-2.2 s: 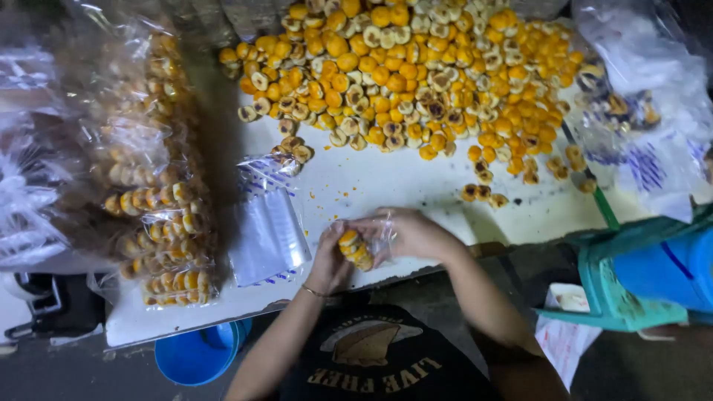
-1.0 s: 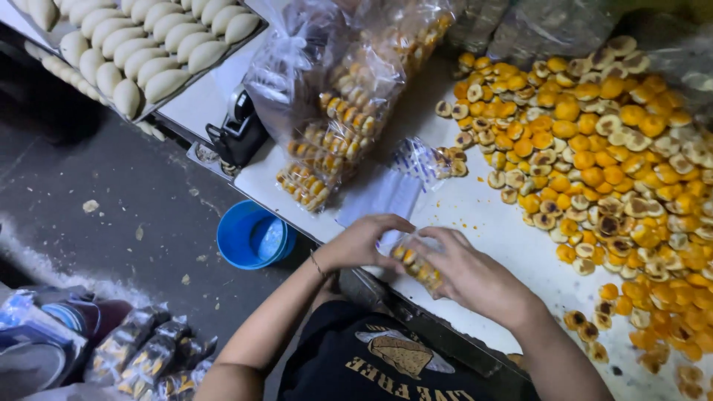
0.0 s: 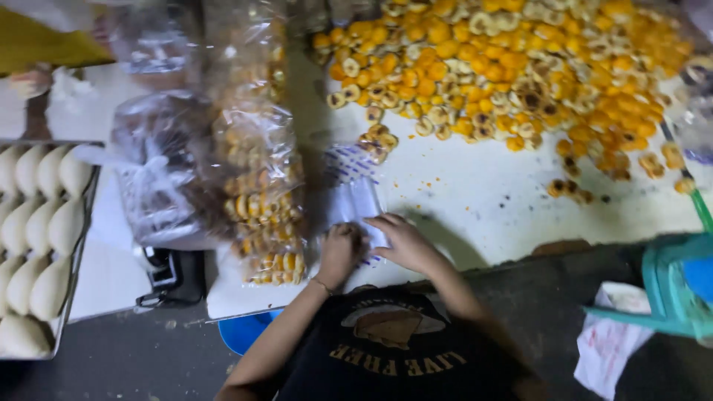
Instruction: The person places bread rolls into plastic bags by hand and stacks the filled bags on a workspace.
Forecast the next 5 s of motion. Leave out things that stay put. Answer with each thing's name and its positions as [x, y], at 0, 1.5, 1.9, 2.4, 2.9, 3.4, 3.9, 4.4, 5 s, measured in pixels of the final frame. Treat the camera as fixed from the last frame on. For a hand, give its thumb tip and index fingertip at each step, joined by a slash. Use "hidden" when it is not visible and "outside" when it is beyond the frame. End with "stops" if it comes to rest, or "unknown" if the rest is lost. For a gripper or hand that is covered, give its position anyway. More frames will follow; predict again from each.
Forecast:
clear plastic bag: hidden [444, 269] [437, 263] [425, 262] [428, 247] [445, 251] [461, 239] [468, 231] [479, 221]
stack of orange bread rolls: hidden [526, 119] [493, 164] [531, 169] [517, 189] [485, 131] [478, 152] [473, 183] [465, 230]
left hand: [365, 245]/[359, 241] [419, 273]/[423, 261] [421, 264]/[423, 257] [404, 259]/[404, 258] [395, 242]/[412, 242] [417, 248]/[434, 239] [452, 230]/[452, 217] [508, 233]/[506, 218] [450, 203]/[461, 200]
right hand: [372, 251]/[364, 220] [512, 124]/[532, 111] [487, 174]/[498, 164] [516, 175]/[541, 163] [503, 193]/[529, 184] [480, 144]/[493, 124] [471, 170]/[490, 136] [464, 244]/[446, 227] [485, 239]/[475, 206]

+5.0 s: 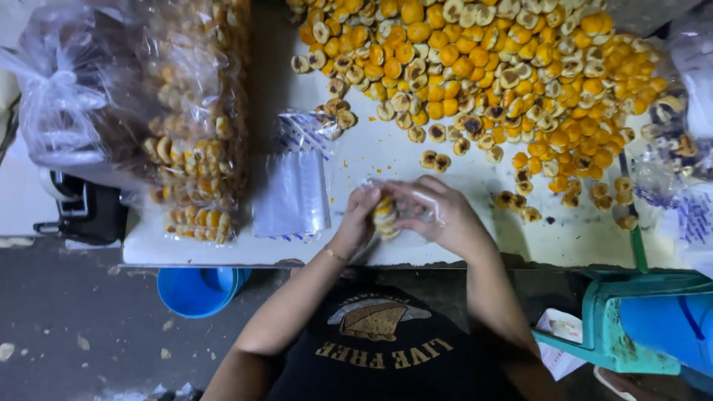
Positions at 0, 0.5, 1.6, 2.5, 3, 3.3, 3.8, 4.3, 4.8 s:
clear plastic bag: [401, 209] [332, 190] outside hidden hidden hidden hidden hidden hidden
stack of orange bread rolls: [385, 216] [316, 203] outside hidden hidden hidden hidden hidden hidden
clear plastic bag: hidden hidden hidden [299, 196] [351, 221] [352, 234] [326, 230] [314, 237] [317, 235]
stack of orange bread rolls: hidden hidden hidden hidden hidden hidden [491, 147] [465, 148] [458, 130]
left hand: [380, 188]/[394, 188] [310, 170]/[319, 177] outside [315, 209]/[308, 209] [332, 227]/[335, 222] [330, 239]/[340, 231] [297, 238]/[315, 232] [278, 228]/[299, 226] [293, 229]/[311, 223]
right hand: [398, 227]/[394, 192] [436, 159]/[455, 150] [376, 264]/[378, 242] [317, 209]/[310, 206] [420, 199]/[420, 193] [493, 164]/[488, 151] [482, 151]/[495, 142] [455, 149]/[471, 140] [443, 142]/[467, 122]

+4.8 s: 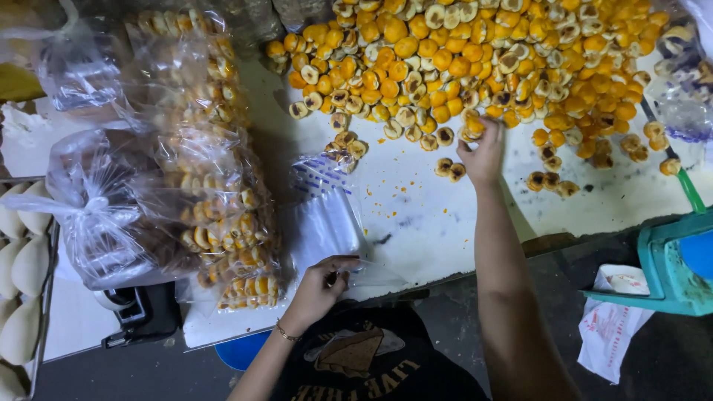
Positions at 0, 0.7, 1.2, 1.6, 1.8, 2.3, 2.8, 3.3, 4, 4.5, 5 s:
clear plastic bag: [371, 274] [412, 250] [440, 254] [442, 268] [442, 266] [420, 266] [398, 266] [380, 261] [413, 242] [434, 235] [421, 222]
stack of orange bread rolls: [472, 126] [453, 136] [500, 137] [538, 159] [532, 173] [507, 182] [449, 135] [435, 134] [493, 131] [443, 214] hidden
left hand: [346, 274]/[362, 264] [392, 260]/[395, 246] [419, 262]/[420, 247] [416, 278]/[418, 263] [411, 278]/[413, 263] [391, 274]/[396, 258] [369, 264]/[376, 262] [353, 264]/[361, 253] [394, 251]/[398, 241] [438, 226]/[431, 211] [461, 234]/[467, 208]
right hand: [460, 140]/[480, 117] [440, 142]/[452, 114] [490, 147]/[507, 122] [525, 157]/[538, 147] [538, 164]/[544, 157] [496, 185]/[509, 176] [436, 141]/[452, 125] [426, 143]/[440, 123] [483, 146]/[506, 120] [452, 235]/[435, 191] [441, 239]/[438, 232]

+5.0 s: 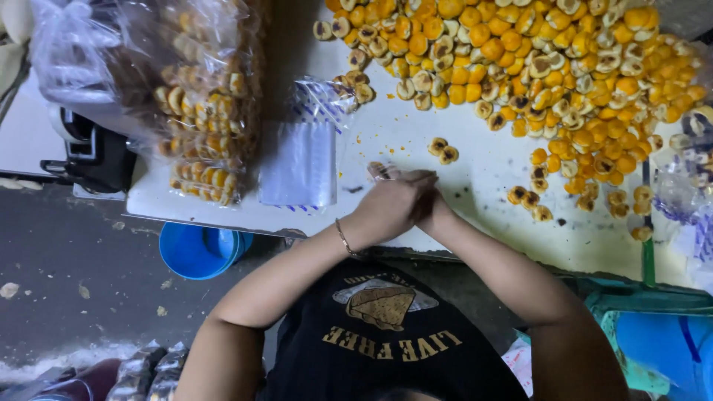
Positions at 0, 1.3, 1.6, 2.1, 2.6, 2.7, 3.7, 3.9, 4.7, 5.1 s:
clear plastic bag: [390, 178] outside hidden hidden hidden hidden hidden hidden hidden hidden
clear plastic bag: hidden hidden [314, 168] [365, 211] [338, 225] [329, 224] [297, 197] [295, 193] [337, 211] [353, 223]
stack of orange bread rolls: hidden hidden hidden hidden [439, 115] [450, 122] [398, 81] [380, 101] [402, 99] [378, 79]
left hand: [420, 199]/[437, 178] outside [319, 190]/[307, 185] [368, 208]/[361, 210] [309, 222]/[320, 210] [296, 223]/[307, 206] [283, 193]/[296, 193] [284, 189]/[293, 190] [319, 212]/[332, 207] [339, 228]/[345, 224]
right hand: [402, 205]/[403, 198] [433, 225]/[431, 219] [341, 189]/[335, 184] [364, 169]/[362, 168] [430, 121]/[440, 107] [446, 123]/[453, 113] [390, 91]/[404, 74] [375, 114]/[382, 96] [395, 113]/[401, 92] [378, 93]/[377, 72]

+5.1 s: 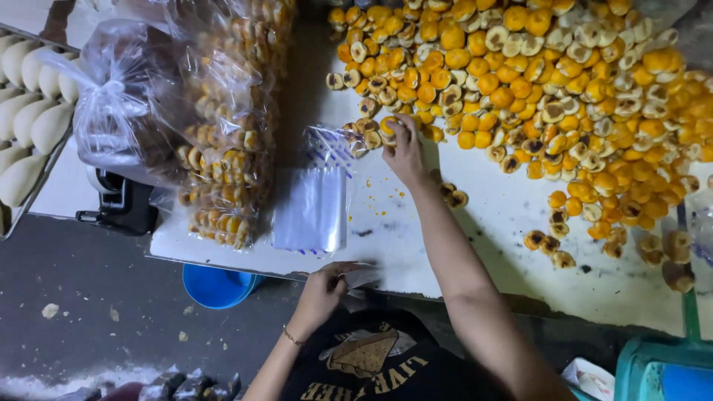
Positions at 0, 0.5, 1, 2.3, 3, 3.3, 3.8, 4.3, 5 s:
clear plastic bag: [362, 276] [367, 274] [393, 262] [290, 41] hidden hidden hidden hidden hidden
stack of orange bread rolls: [390, 129] [549, 192] [517, 161] [307, 61] hidden hidden hidden hidden hidden
clear plastic bag: hidden hidden hidden hidden hidden [321, 214] [358, 237] [324, 271] [309, 261]
left hand: [347, 282]/[355, 277] [347, 275]/[357, 271] [382, 260]/[388, 251] [266, 45]/[276, 49] [320, 208]/[321, 186] [326, 233]/[322, 231] [324, 235]/[335, 248] [305, 271]/[315, 263] [293, 249]/[301, 245]
right hand: [391, 141]/[389, 123] [520, 195]/[567, 190] [500, 173]/[532, 156] [421, 225]/[416, 213] [390, 223]/[387, 216] [328, 245]/[310, 222] [383, 205]/[382, 209] [414, 178]/[427, 147] [433, 187]/[432, 182]

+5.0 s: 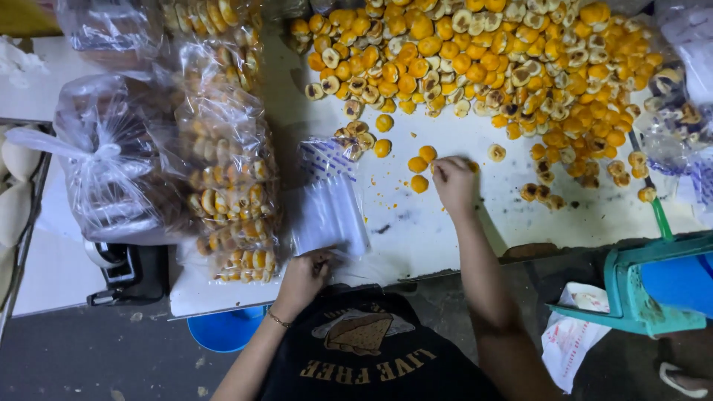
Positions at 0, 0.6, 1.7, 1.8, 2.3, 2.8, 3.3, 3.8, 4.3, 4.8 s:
clear plastic bag: [348, 271] [360, 269] [439, 282] [432, 286] [419, 284] [388, 273] [404, 268] [427, 252] [389, 236] hidden
stack of orange bread rolls: hidden hidden [447, 181] [446, 182] [430, 169] [417, 184] [507, 149] [435, 201] [409, 231] hidden
left hand: [329, 264]/[334, 258] [335, 264]/[342, 258] [413, 285]/[411, 282] [411, 290]/[408, 286] [401, 285]/[395, 282] [361, 275]/[369, 269] [380, 258]/[387, 251] [424, 239]/[425, 230] [396, 221]/[398, 209] [427, 227]/[432, 202]
right hand: [435, 168]/[434, 164] [437, 179]/[436, 154] [459, 178]/[456, 175] [445, 189]/[447, 180] [428, 177]/[433, 164] [413, 190]/[419, 173] [491, 158]/[519, 137] [433, 223]/[438, 186] [419, 241]/[396, 229] [414, 249]/[414, 236]

